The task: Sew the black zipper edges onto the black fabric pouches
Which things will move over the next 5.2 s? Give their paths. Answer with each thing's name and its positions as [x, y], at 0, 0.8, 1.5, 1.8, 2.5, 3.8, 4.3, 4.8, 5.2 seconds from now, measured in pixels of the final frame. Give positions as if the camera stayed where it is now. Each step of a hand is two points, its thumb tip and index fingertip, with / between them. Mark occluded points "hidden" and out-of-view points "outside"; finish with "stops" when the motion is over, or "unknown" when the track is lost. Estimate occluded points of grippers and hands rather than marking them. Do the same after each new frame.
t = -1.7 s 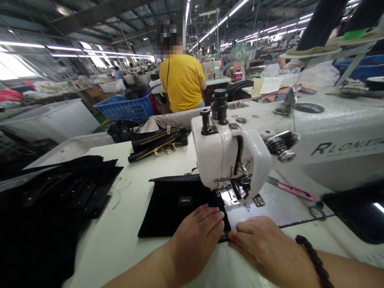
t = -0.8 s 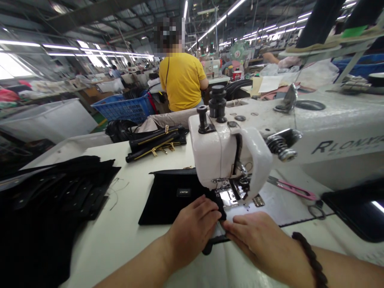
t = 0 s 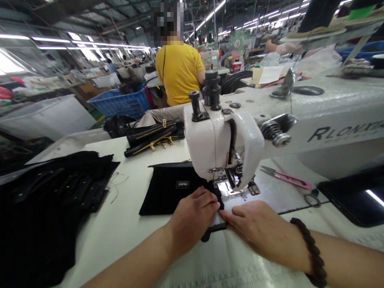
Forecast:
black fabric zipper pouch: [182, 188] [182, 187] [179, 179] [178, 177] [175, 177] [212, 241] [216, 240] stops
left hand: [222, 208]/[223, 208] [215, 209]/[219, 210] [212, 191]/[214, 194] [211, 189]/[215, 189] [205, 186]/[211, 183] [212, 222]/[211, 202] [205, 220]/[216, 197] [205, 234]/[223, 212] [209, 237]/[224, 212]
right hand: [228, 224]/[225, 222] [228, 222]/[221, 209] [228, 222]/[223, 206] [227, 222]/[224, 208] [226, 222]/[224, 208] [228, 221]/[223, 212] unknown

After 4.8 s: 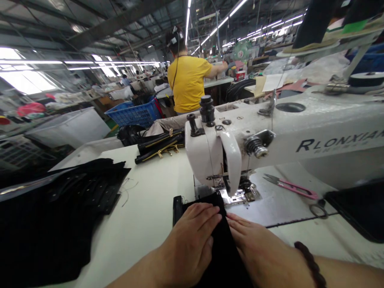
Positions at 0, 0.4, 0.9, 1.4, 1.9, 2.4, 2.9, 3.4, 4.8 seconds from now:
black fabric zipper pouch: [216, 244] [218, 246] [218, 253] [205, 255] [207, 258] [208, 257] [208, 258] [208, 260] [197, 194]
left hand: [207, 239]/[224, 218] [211, 242]/[225, 219] [215, 264]/[227, 229] outside outside outside outside outside [212, 240]/[221, 228]

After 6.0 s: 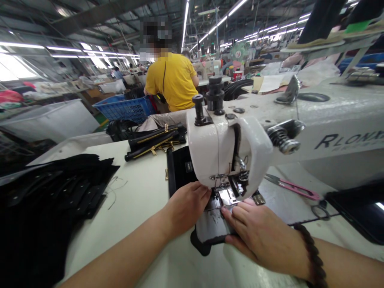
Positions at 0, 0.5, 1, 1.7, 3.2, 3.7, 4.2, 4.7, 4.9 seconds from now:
black fabric zipper pouch: [185, 168] [185, 169] [180, 182] [177, 229] [178, 236] [179, 238] [179, 236] [180, 229] [179, 225]
left hand: [204, 198]/[211, 193] [206, 201]/[211, 194] [210, 213]/[210, 207] [214, 274]/[214, 238] [233, 283]/[223, 236] [218, 271]/[224, 244] [231, 278]/[231, 247] [231, 271]/[228, 242] [228, 265]/[226, 238]
right hand: [225, 239]/[221, 212] [226, 237]/[221, 212] [226, 237]/[223, 214] [231, 240]/[227, 229] [248, 238]/[239, 238] [249, 253]/[230, 244] [258, 273]/[240, 263] [251, 258]/[242, 260] [247, 254]/[237, 253]

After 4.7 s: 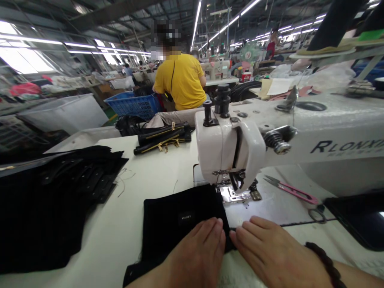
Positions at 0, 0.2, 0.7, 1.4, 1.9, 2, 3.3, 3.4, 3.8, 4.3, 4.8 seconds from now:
black fabric zipper pouch: [182, 218] [182, 215] [182, 212] [182, 200] [182, 191] [181, 190] [182, 190] [182, 189] [183, 188] stops
left hand: [226, 256]/[225, 234] [224, 251]/[224, 230] [224, 245]/[224, 227] [215, 226]/[222, 212] [210, 217]/[219, 202] [211, 217]/[219, 203] [213, 219]/[217, 208] [213, 220]/[219, 208] [214, 220]/[221, 208] [216, 216]/[223, 207] [211, 211]/[218, 204]
right hand: [245, 246]/[237, 250] [242, 243]/[233, 244] [240, 239]/[230, 236] [235, 217]/[224, 216] [234, 206]/[226, 209] [234, 205]/[228, 207] [238, 203]/[229, 210] [238, 202]/[229, 212] [235, 204]/[227, 210] [233, 201]/[225, 211] [235, 202]/[225, 207]

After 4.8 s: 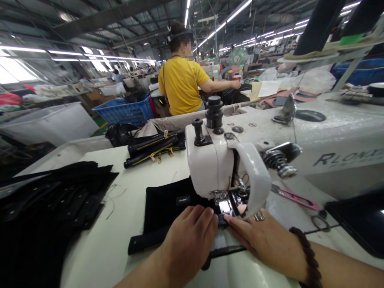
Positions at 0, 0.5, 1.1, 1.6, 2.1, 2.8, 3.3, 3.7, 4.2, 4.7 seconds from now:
left hand: [211, 229]/[218, 219] [210, 216]/[214, 213] [209, 228]/[214, 223] [211, 225]/[215, 222] [214, 219]/[213, 220] [210, 215]/[215, 212] [210, 215]/[214, 212] [211, 216]/[214, 212] [209, 214]/[213, 210] [211, 221]/[213, 215]
right hand: [236, 219]/[226, 223] [240, 212]/[227, 216] [239, 223]/[230, 228] [238, 214]/[227, 221] [237, 219]/[223, 221] [241, 212]/[223, 213] [239, 210]/[222, 209] [238, 209]/[223, 209] [240, 210]/[221, 208] [234, 209]/[224, 211]

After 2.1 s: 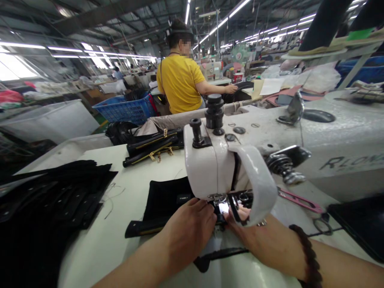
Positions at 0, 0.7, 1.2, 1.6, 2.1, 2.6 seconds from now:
left hand: [214, 222]/[213, 222] [210, 217]/[215, 213] [210, 217]/[214, 213] [211, 218]/[214, 214] [209, 215]/[213, 212] [210, 223]/[213, 217]
right hand: [237, 221]/[223, 223] [242, 214]/[223, 215] [239, 212]/[222, 211] [239, 212]/[223, 210] [240, 212]/[221, 210] [234, 212]/[224, 213]

